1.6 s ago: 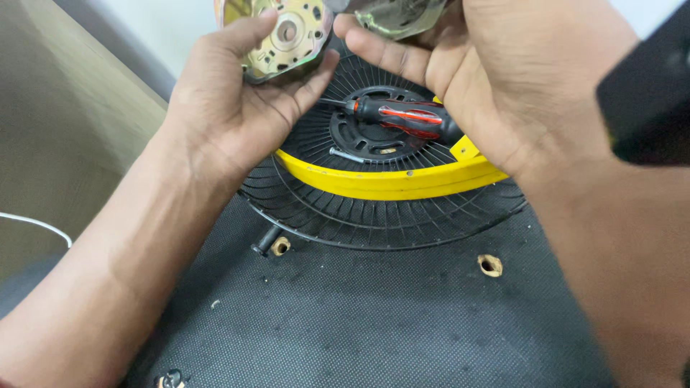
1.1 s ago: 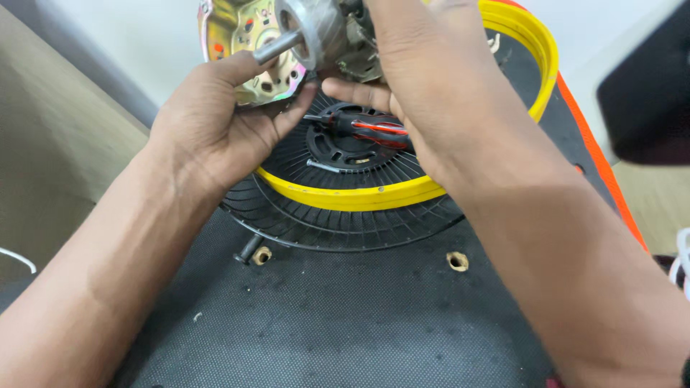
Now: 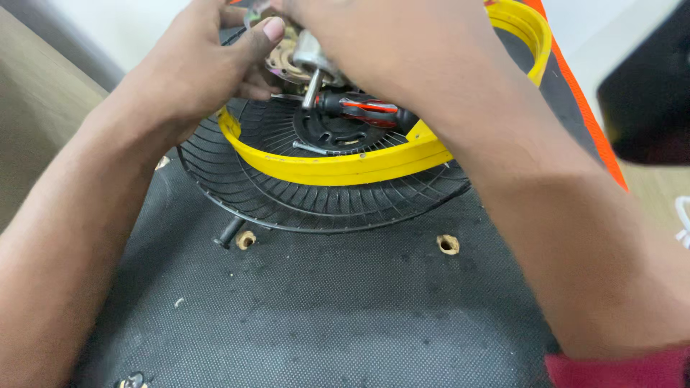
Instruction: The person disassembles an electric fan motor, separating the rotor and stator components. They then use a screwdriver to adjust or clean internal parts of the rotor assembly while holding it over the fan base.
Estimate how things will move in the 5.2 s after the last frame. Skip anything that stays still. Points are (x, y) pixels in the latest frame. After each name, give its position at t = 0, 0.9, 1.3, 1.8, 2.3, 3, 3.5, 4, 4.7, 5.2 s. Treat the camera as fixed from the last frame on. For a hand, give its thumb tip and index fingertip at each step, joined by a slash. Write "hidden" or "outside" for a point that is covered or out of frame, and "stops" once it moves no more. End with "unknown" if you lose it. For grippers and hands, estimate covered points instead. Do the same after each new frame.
rotor assembly with shaft and brass housing: (307, 45) (317, 76) (259, 26) (229, 30) (188, 24) (185, 25) (194, 35) (224, 36) (233, 44) (228, 37)
empty brass motor end cover: (278, 59) (313, 55) (313, 55) (313, 55) (307, 54) (350, 18) (330, 34) (320, 37) (307, 40) (322, 47)
red and black screwdriver: (354, 108) (376, 98) (348, 21) (427, 36) (418, 96) (407, 168) stops
left hand: (278, 25)/(276, 26) (312, 80)/(277, 26) outside/(267, 12) outside/(238, 13) outside/(200, 3) outside outside outside/(204, 7) (199, 7)/(215, 17) outside/(214, 13)
right hand: (301, 26)/(314, 11) (383, 124)/(374, 55) (357, 0)/outside (350, 17)/(365, 2) (339, 83)/(345, 50) (338, 104)/(316, 88) (318, 99)/(303, 88) (323, 70)/(308, 59) (333, 71)/(330, 53) (330, 90)/(315, 65)

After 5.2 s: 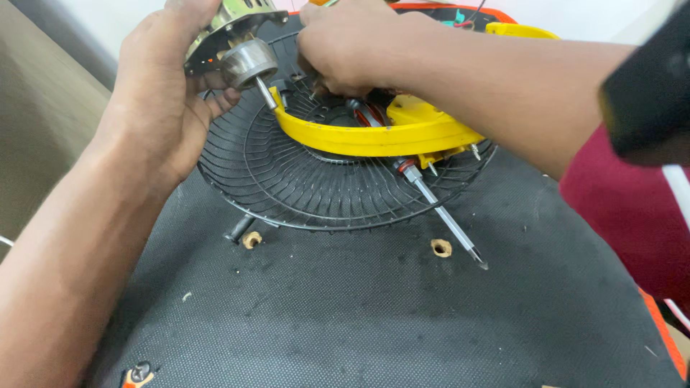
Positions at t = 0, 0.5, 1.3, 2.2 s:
rotor assembly with shaft and brass housing: (237, 41) (231, 36) (265, 52) (267, 58)
empty brass motor end cover: (331, 51) (348, 57) stops
left hand: (196, 4)/(224, 19) outside/(218, 16) (293, 87)/(274, 21) (292, 83)/(268, 27)
right hand: (334, 95)/(319, 71) (300, 35)/(313, 41) outside/(350, 20) (330, 46)/(333, 41)

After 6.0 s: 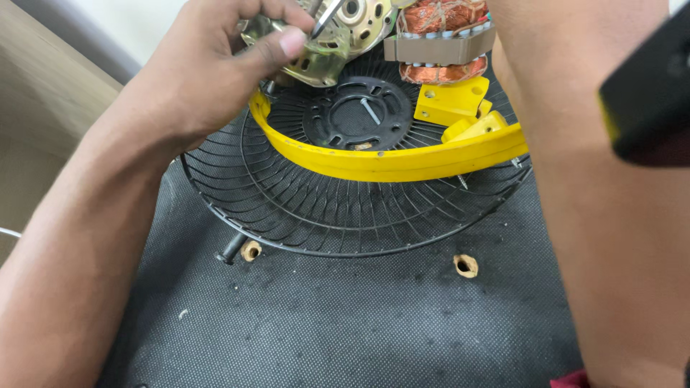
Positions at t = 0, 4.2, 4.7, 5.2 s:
rotor assembly with shaft and brass housing: (309, 45) (290, 48) (290, 47) (291, 42)
left hand: (307, 50)/(307, 30) (307, 74)/(289, 7) (309, 73)/outside (305, 75)/outside

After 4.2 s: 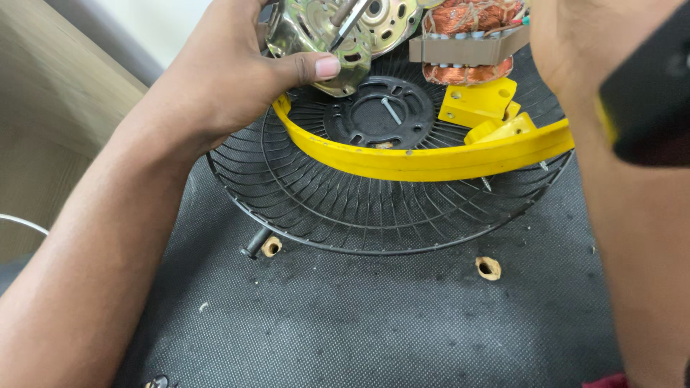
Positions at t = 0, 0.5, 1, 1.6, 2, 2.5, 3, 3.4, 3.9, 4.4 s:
rotor assembly with shaft and brass housing: (320, 45) (321, 44) (321, 38) (329, 42) (328, 28) (330, 36) (332, 36) (329, 33) (330, 34) (332, 44)
left hand: (337, 72)/(321, 3) (340, 72)/outside (335, 73)/outside (341, 73)/outside (342, 68)/outside (341, 69)/outside (342, 72)/outside (340, 69)/outside (338, 68)/outside (342, 74)/(331, 3)

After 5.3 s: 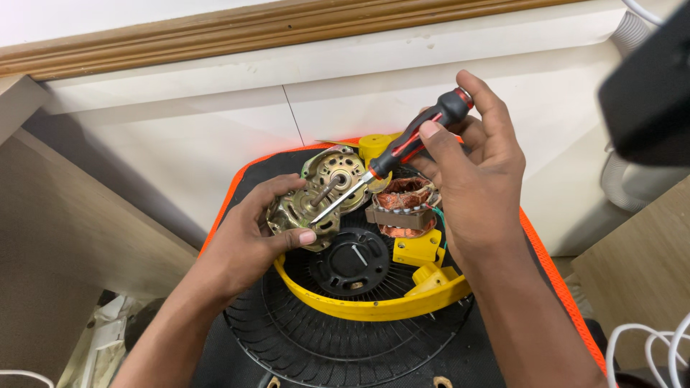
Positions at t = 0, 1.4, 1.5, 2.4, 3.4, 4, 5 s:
rotor assembly with shaft and brass housing: (304, 213) (297, 211) (295, 208) (304, 209) (304, 214) (300, 221) (292, 225)
red and black screwdriver: (390, 160) (380, 152) (378, 149) (394, 146) (387, 156) (385, 168) (382, 176)
right hand: (427, 126)/(457, 74) (431, 123)/(446, 67) (426, 125)/(442, 70) (430, 117)/(459, 57) (436, 134)/(450, 74) (432, 137)/(452, 91) (439, 140)/(441, 114)

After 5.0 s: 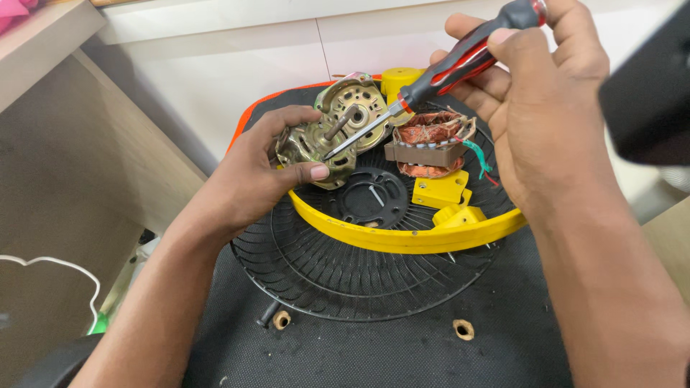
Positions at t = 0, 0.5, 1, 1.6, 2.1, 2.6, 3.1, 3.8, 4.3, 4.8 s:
right hand: (505, 33)/outside (504, 47)/(506, 31) (522, 73)/(500, 62) (500, 61)/(497, 48) (513, 72)/(498, 59) (506, 64)/(494, 54) (521, 84)/(497, 67) (497, 84)/(482, 73) (485, 85)/(474, 64) (508, 85)/(490, 62)

